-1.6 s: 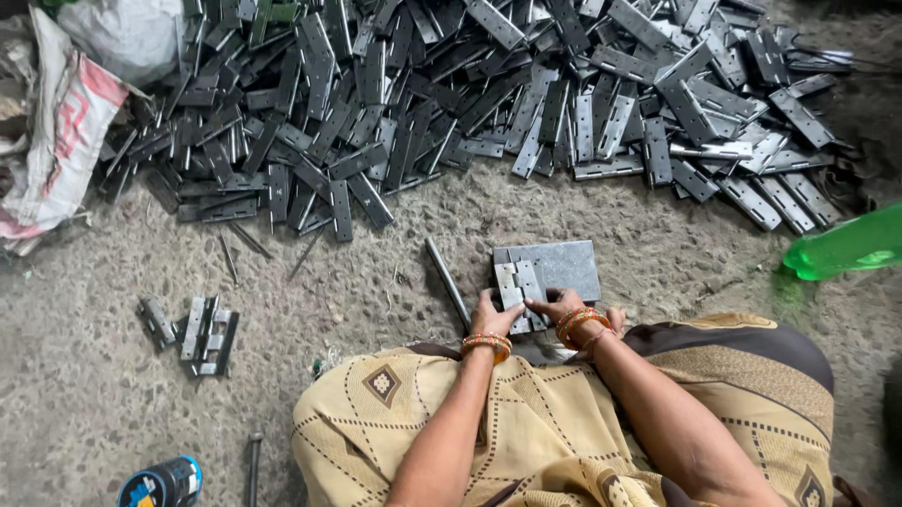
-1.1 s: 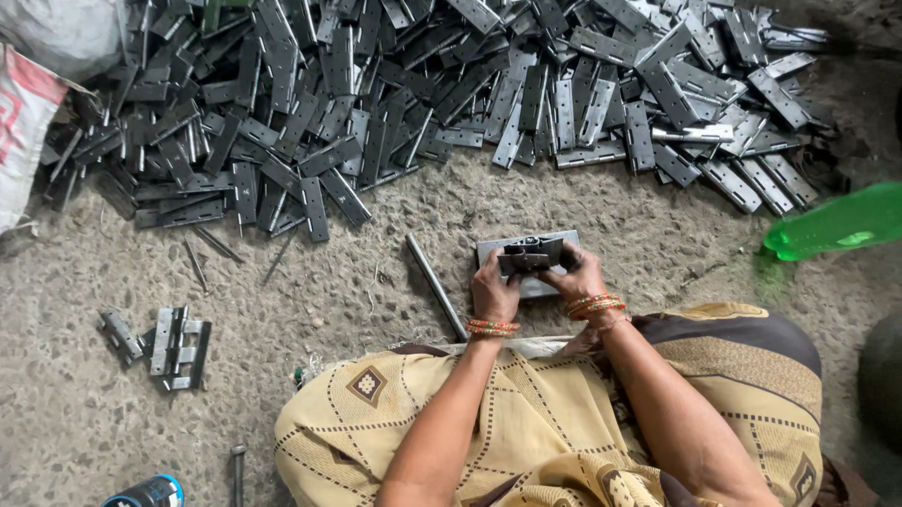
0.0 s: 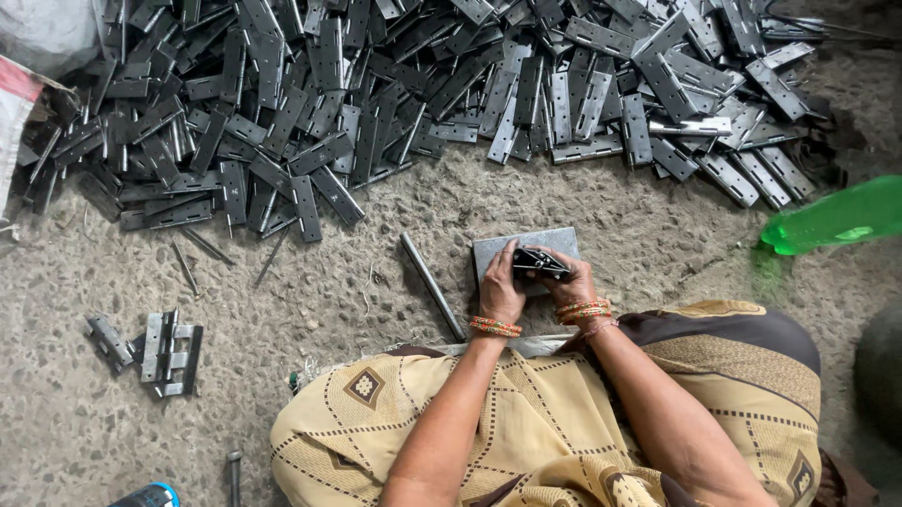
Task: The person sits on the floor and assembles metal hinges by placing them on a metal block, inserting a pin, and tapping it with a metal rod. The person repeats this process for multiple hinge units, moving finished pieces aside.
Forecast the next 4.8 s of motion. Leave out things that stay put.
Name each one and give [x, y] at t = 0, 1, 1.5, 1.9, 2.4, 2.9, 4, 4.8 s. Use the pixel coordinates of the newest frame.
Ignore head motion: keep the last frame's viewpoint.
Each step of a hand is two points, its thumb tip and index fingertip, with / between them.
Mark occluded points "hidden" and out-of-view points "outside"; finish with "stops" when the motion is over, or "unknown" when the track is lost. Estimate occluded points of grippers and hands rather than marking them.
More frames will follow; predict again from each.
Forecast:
metal rod: [431, 286] [420, 275] [436, 279] [525, 257] [557, 238] [546, 269] [550, 209] [535, 200]
steel hinge: [540, 263] [529, 259] [526, 255] [525, 255] [527, 258] [532, 258] [521, 258] [511, 255]
left hand: [515, 276]/[512, 236] [442, 299]/[423, 293] [446, 291]/[445, 296] [508, 298]/[497, 278] [529, 293]/[520, 261] [515, 301]/[510, 271] [543, 318]/[520, 275] [536, 292]/[520, 253]
right hand: [531, 275]/[531, 250] [521, 269]/[525, 245] [519, 267]/[525, 243] [518, 269]/[523, 244] [521, 269]/[523, 245] [519, 268]/[523, 244] [514, 269]/[518, 245] [512, 267]/[512, 242]

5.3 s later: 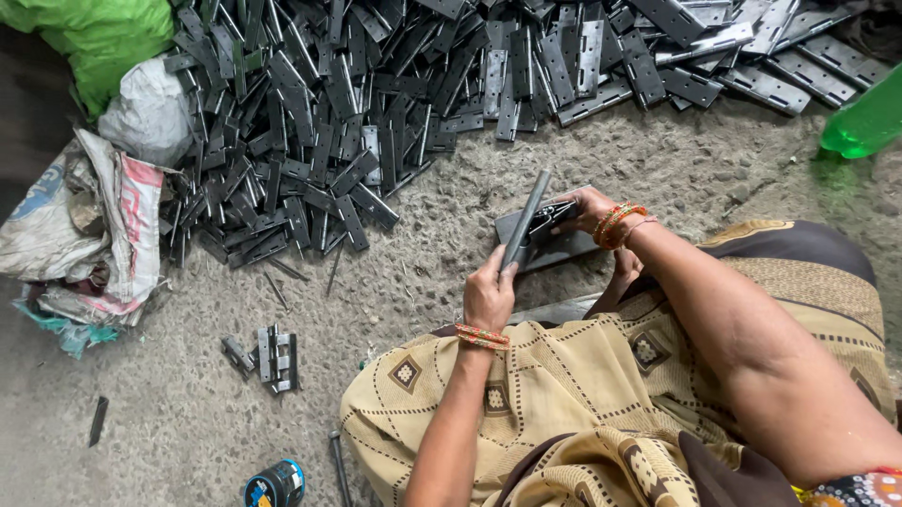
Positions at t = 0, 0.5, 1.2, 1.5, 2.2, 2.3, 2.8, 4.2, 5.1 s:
metal rod: [524, 223] [543, 218] [512, 212] [520, 216] [357, 163] [344, 216] [488, 182] [502, 202] [293, 255]
steel hinge: [552, 217] [558, 225] [540, 217] stops
left hand: [510, 259]/[502, 235] [514, 251]/[509, 225] [507, 256]/[496, 236] [518, 255]/[507, 235] [450, 247]/[429, 219] [459, 254]/[442, 228] [492, 242]/[478, 217] [495, 255]/[489, 236] [434, 290]/[413, 263]
right hand: [557, 233]/[540, 214] [566, 238]/[543, 226] [536, 232]/[531, 208] [529, 237]/[527, 205] [527, 230]/[522, 208] stops

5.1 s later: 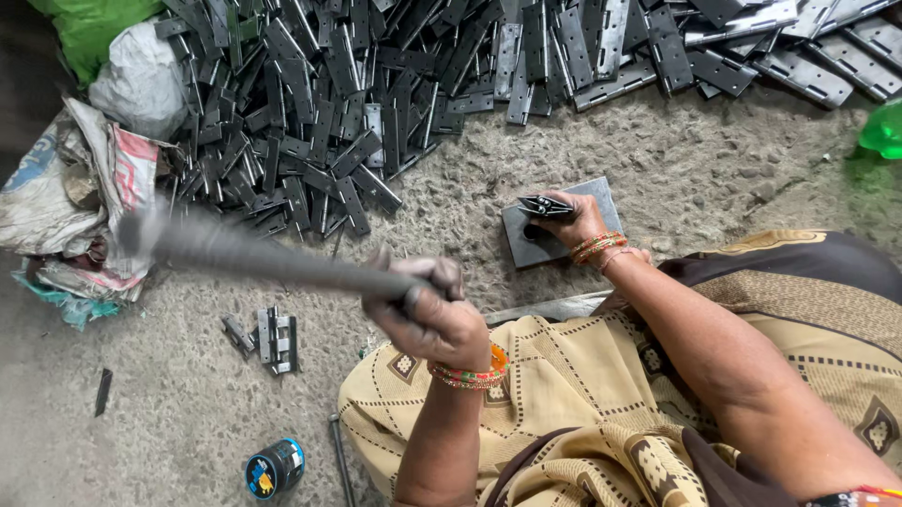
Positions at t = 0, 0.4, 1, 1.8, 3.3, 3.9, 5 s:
metal rod: [282, 261] [523, 209] [576, 231] [533, 196] [574, 225] [450, 225] [483, 217]
steel hinge: [545, 208] [552, 203] [538, 217] [553, 210] [539, 207] [562, 206] [577, 285]
left hand: [431, 297]/[410, 267] [518, 254]/[512, 240] [550, 261]/[542, 235] [519, 254]/[503, 230] [543, 262]/[536, 240] [450, 248]/[448, 251] [521, 276]/[561, 271]
right hand: [535, 223]/[532, 200] [537, 222]/[535, 202] [538, 221]/[531, 206] [537, 217]/[534, 202] [560, 186]/[550, 185] [565, 202]/[571, 195] [594, 278]/[597, 265]

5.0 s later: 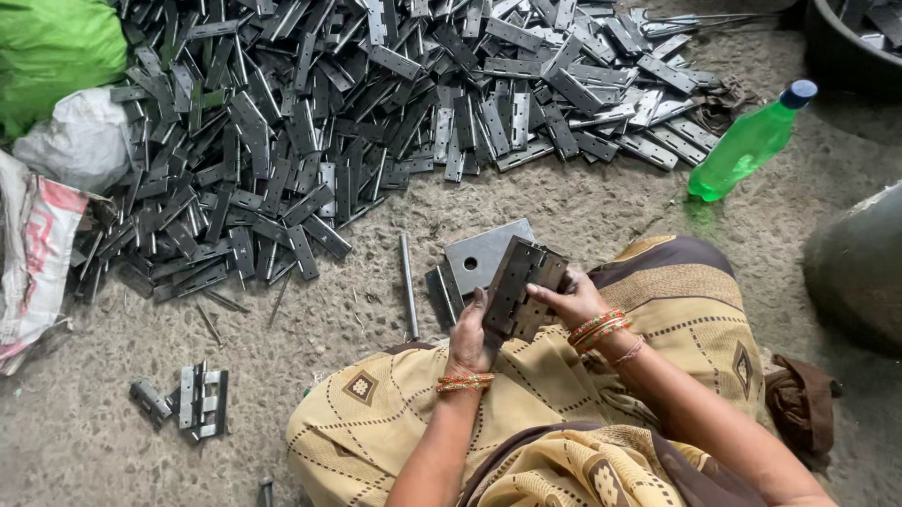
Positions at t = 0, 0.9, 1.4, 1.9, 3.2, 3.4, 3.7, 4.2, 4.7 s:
metal rod: [409, 286] [409, 286] [409, 286] [409, 286] [414, 278] [413, 275] [412, 261] [484, 274] [487, 277]
steel hinge: [521, 289] [435, 290] [562, 266] outside hidden hidden hidden hidden hidden
steel hinge: hidden [499, 260] [516, 240] [516, 240] [482, 252] [510, 238] [529, 246] stops
left hand: [475, 290]/[505, 287] [413, 297]/[425, 297] [475, 285]/[493, 289] [467, 293]/[475, 294] [414, 314]/[401, 310] [414, 306]/[404, 304] [414, 279]/[416, 290] [473, 294]/[465, 299] [472, 289]/[464, 288]
right hand: [531, 289]/[531, 282] [509, 250]/[531, 237] [571, 254]/[577, 245] outside [490, 260]/[475, 235] [505, 237]/[501, 220] [532, 236]/[538, 224] stops

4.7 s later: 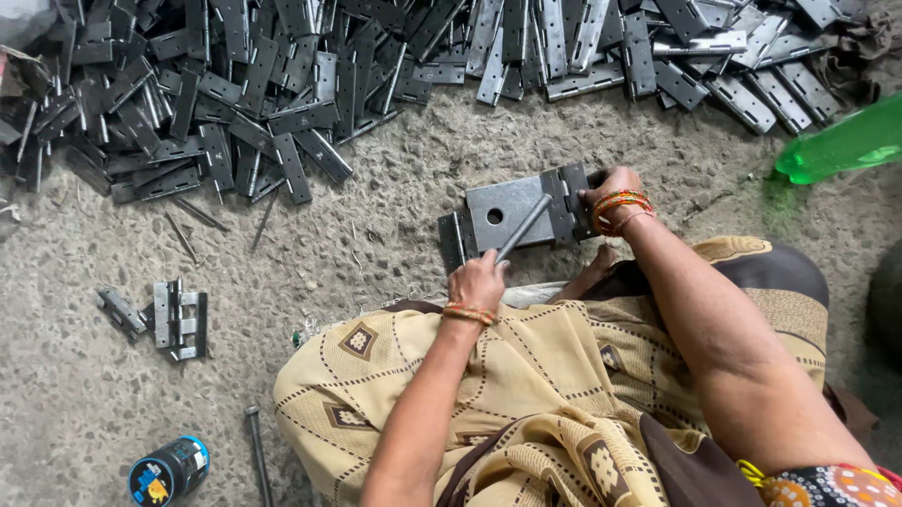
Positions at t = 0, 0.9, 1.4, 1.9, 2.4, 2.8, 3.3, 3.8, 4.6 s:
metal rod: [520, 231] [495, 228] [471, 178] outside [510, 175] outside [482, 191] [358, 219] [406, 257]
steel hinge: [568, 203] [560, 213] [526, 184] [514, 185] [524, 185] [519, 185] [518, 198] [528, 198] [573, 324]
left hand: [508, 253]/[498, 249] [489, 255]/[483, 255] [479, 228]/[475, 220] unknown
right hand: [580, 196]/[592, 183] [560, 206]/[583, 192] [530, 194]/[530, 174] [529, 196]/[518, 171] [523, 196]/[517, 174] [523, 192]/[518, 174] [523, 201]/[518, 183] [548, 193]/[546, 195] [581, 322]/[581, 308]

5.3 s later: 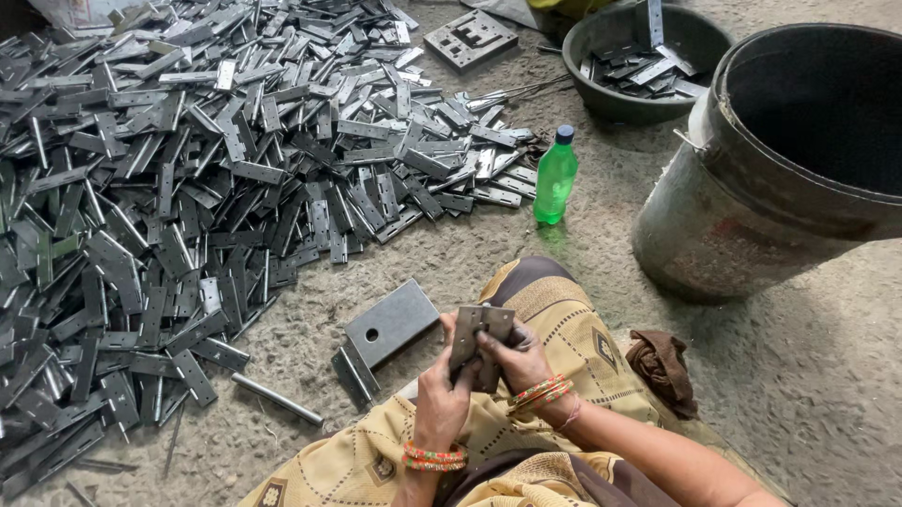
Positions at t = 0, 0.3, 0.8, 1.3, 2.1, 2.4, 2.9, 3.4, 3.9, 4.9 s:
metal rod: [276, 399] [276, 399] [276, 399] [276, 399] [276, 399] [276, 399] [276, 399] [276, 399] [276, 399] [241, 347]
steel hinge: [481, 345] [641, 211] hidden hidden hidden hidden hidden hidden hidden hidden
steel hinge: [354, 375] [354, 375] [354, 375] [352, 371] [401, 333] [403, 333] [396, 331] [393, 328] [390, 318] [413, 302]
left hand: [477, 360]/[473, 342] [418, 331]/[423, 326] [368, 365]/[344, 368] [382, 387]/[349, 370] [395, 357]/[388, 334] [411, 348]/[406, 335] [408, 343]/[403, 337] [403, 339]/[398, 331] [349, 361]/[343, 361] [267, 380]/[282, 383]
right hand: [485, 333]/[480, 317] [677, 208]/[680, 208] [632, 163]/[637, 144] [406, 300]/[402, 291] [400, 323]/[403, 311] [400, 326]/[398, 316] [398, 321]/[394, 311] [396, 321]/[398, 304] [404, 316]/[403, 307] [422, 303]/[425, 289]

